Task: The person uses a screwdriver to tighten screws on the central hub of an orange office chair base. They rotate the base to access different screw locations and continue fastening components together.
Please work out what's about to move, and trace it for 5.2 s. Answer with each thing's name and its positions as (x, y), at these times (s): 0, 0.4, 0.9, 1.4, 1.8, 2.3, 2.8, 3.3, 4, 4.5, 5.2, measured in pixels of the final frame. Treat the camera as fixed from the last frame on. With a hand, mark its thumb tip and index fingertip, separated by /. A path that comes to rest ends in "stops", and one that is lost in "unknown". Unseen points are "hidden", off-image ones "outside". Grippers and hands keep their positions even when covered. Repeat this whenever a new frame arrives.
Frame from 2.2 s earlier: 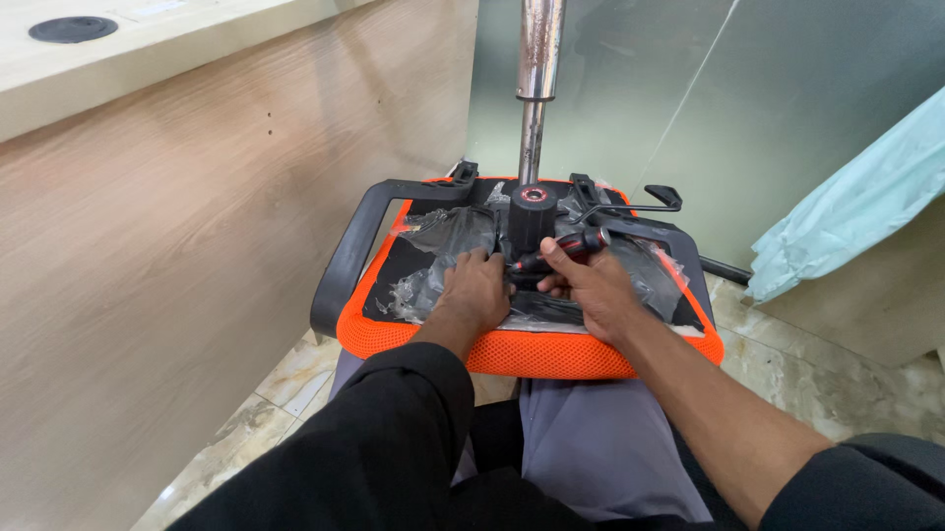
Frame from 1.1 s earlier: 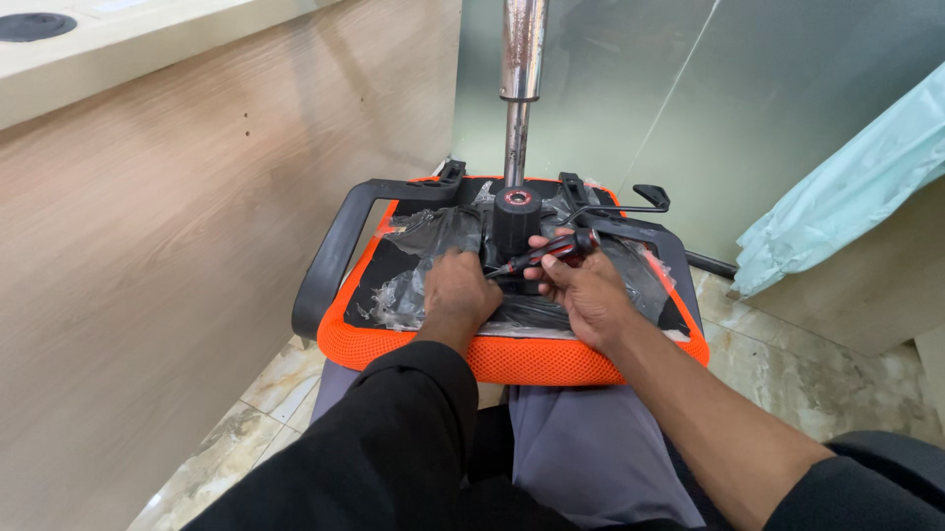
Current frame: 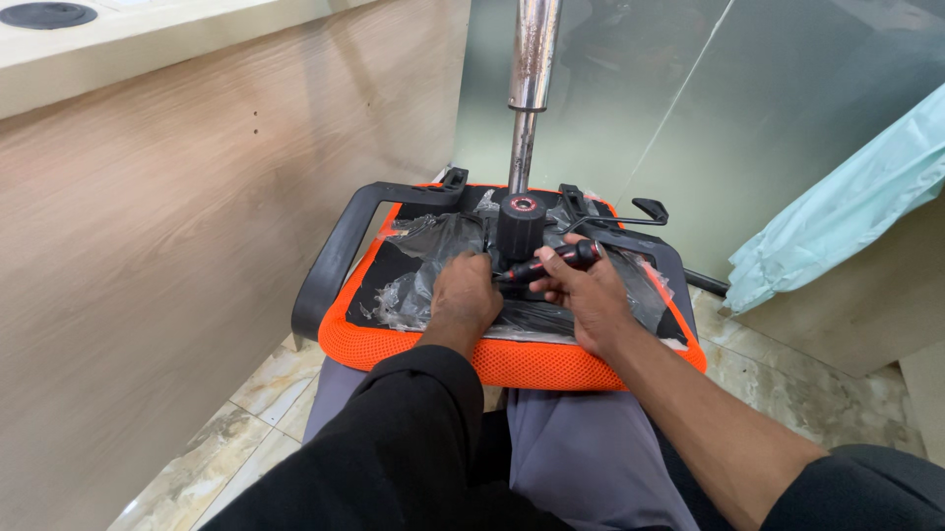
right hand: (549, 255)/(562, 242) (538, 255)/(553, 250) (541, 257)/(548, 257) (545, 255)/(554, 257) (540, 255)/(559, 256) (548, 256)/(555, 264) (530, 261)/(548, 260) (530, 265)/(544, 271) (549, 266)/(552, 246) (549, 266)/(554, 243) (534, 263)/(542, 259)

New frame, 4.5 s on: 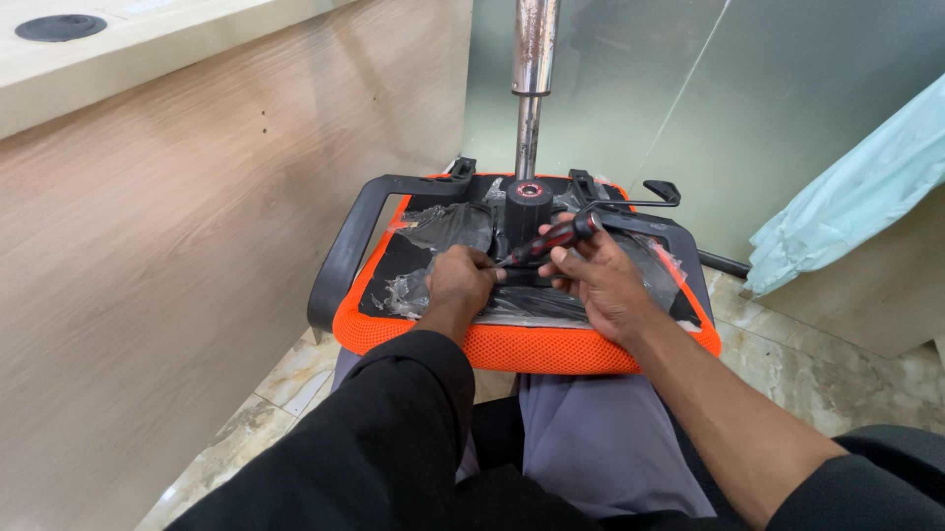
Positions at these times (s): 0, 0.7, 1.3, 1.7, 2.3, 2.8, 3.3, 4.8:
right hand: (560, 252)/(564, 229) (545, 250)/(553, 246) (558, 252)/(563, 236) (546, 254)/(554, 246) (559, 258)/(560, 233) (558, 258)/(559, 231) (554, 238)/(554, 216) (533, 253)/(533, 241)

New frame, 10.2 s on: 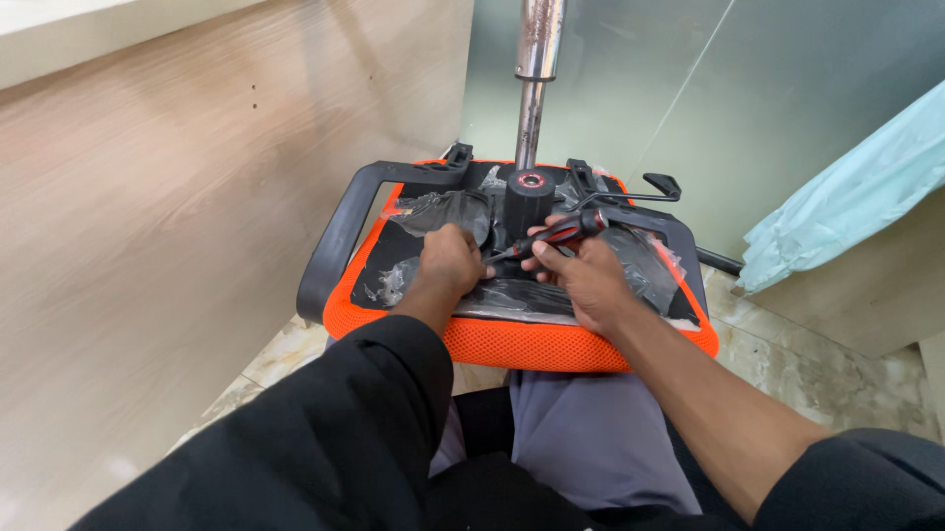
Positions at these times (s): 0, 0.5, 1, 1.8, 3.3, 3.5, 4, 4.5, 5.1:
left hand: (490, 273)/(472, 261) (498, 270)/(476, 249) (501, 266)/(483, 260) (501, 268)/(483, 251) (504, 263)/(486, 259) (504, 266)/(486, 255) (504, 269)/(487, 253) (505, 269)/(487, 264) (503, 258)/(493, 254)
right hand: (541, 247)/(547, 226) (540, 234)/(546, 232) (527, 227)/(534, 227) (537, 233)/(547, 225) (542, 230)/(549, 223) (549, 232)/(557, 218) (544, 229)/(554, 224) (544, 232)/(553, 226) (551, 231)/(561, 213)

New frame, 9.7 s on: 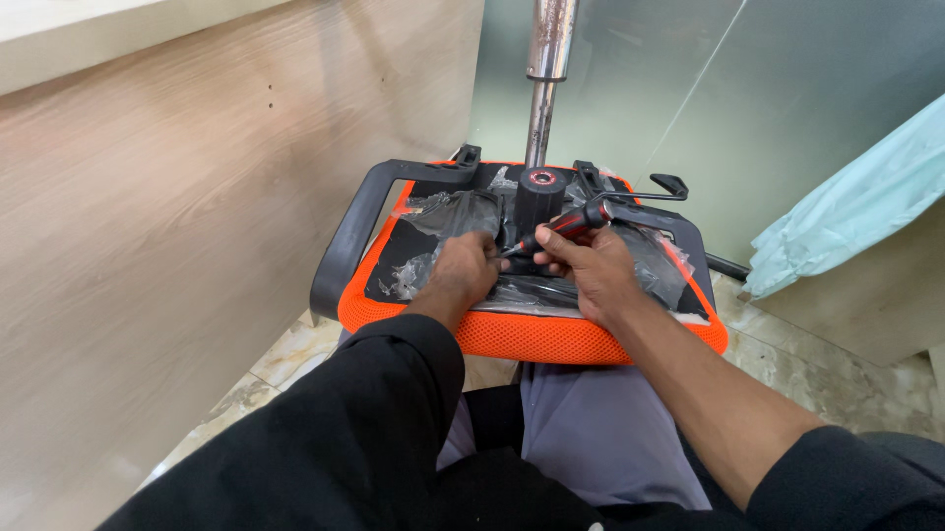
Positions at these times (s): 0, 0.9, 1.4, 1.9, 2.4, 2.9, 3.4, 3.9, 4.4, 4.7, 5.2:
right hand: (544, 234)/(551, 229) (533, 242)/(539, 235) (529, 239)/(534, 239) (525, 241)/(534, 244) (524, 246)/(529, 236) (534, 243)/(534, 216) (542, 240)/(545, 216) (542, 240)/(547, 223) stops

